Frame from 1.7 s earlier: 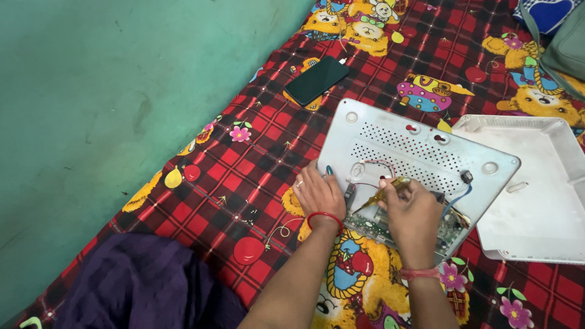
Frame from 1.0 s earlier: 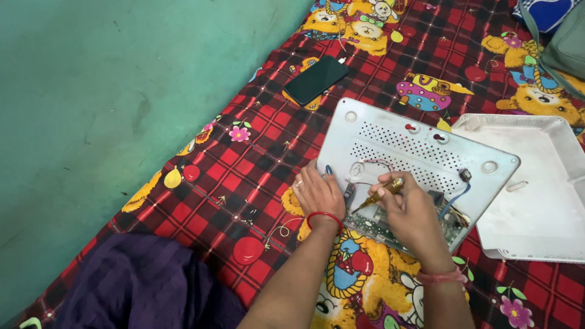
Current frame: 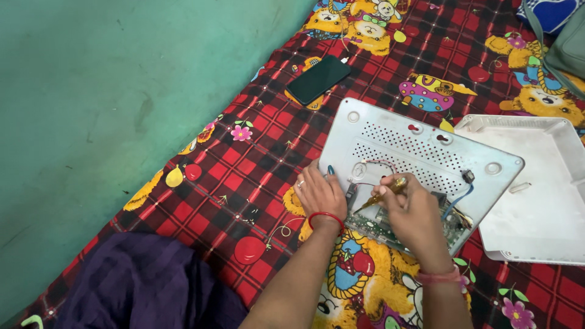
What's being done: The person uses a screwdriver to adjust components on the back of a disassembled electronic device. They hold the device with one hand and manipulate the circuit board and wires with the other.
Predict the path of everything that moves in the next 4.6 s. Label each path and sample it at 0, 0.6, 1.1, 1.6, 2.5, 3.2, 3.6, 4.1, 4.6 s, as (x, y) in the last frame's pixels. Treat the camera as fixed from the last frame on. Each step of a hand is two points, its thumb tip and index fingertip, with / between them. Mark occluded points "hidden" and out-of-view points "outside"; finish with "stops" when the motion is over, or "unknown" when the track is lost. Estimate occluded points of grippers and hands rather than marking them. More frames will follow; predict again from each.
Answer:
yellow-handled screwdriver: (380, 196) (384, 196) (384, 197) (387, 195) (423, 220) (425, 216) stops
right hand: (383, 189)/(386, 187) (387, 184)/(394, 188) (388, 186)/(393, 188) (394, 182)/(400, 187) (422, 214)/(428, 209) (425, 207)/(430, 207) (425, 207)/(431, 207) (428, 203)/(431, 202) (431, 207)/(433, 204)

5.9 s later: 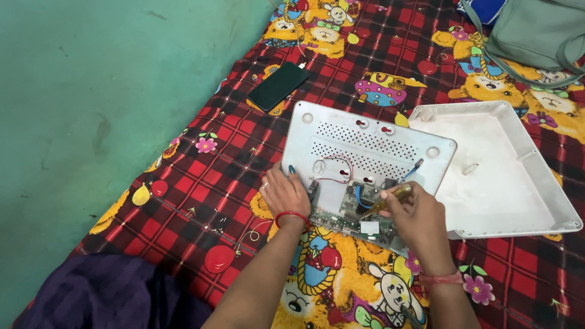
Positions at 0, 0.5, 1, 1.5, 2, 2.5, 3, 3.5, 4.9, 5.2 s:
yellow-handled screwdriver: (383, 204) (381, 205) (383, 205) (380, 203) (381, 203) (382, 202) (381, 200) (374, 198) stops
right hand: (384, 192)/(388, 195) (378, 198)/(382, 197) (383, 194)/(390, 201) (382, 192)/(387, 184) (398, 190)/(389, 172) (392, 189)/(392, 185) (393, 189)/(393, 180) (386, 188)/(380, 178) (387, 193)/(376, 173) (379, 195)/(372, 178)

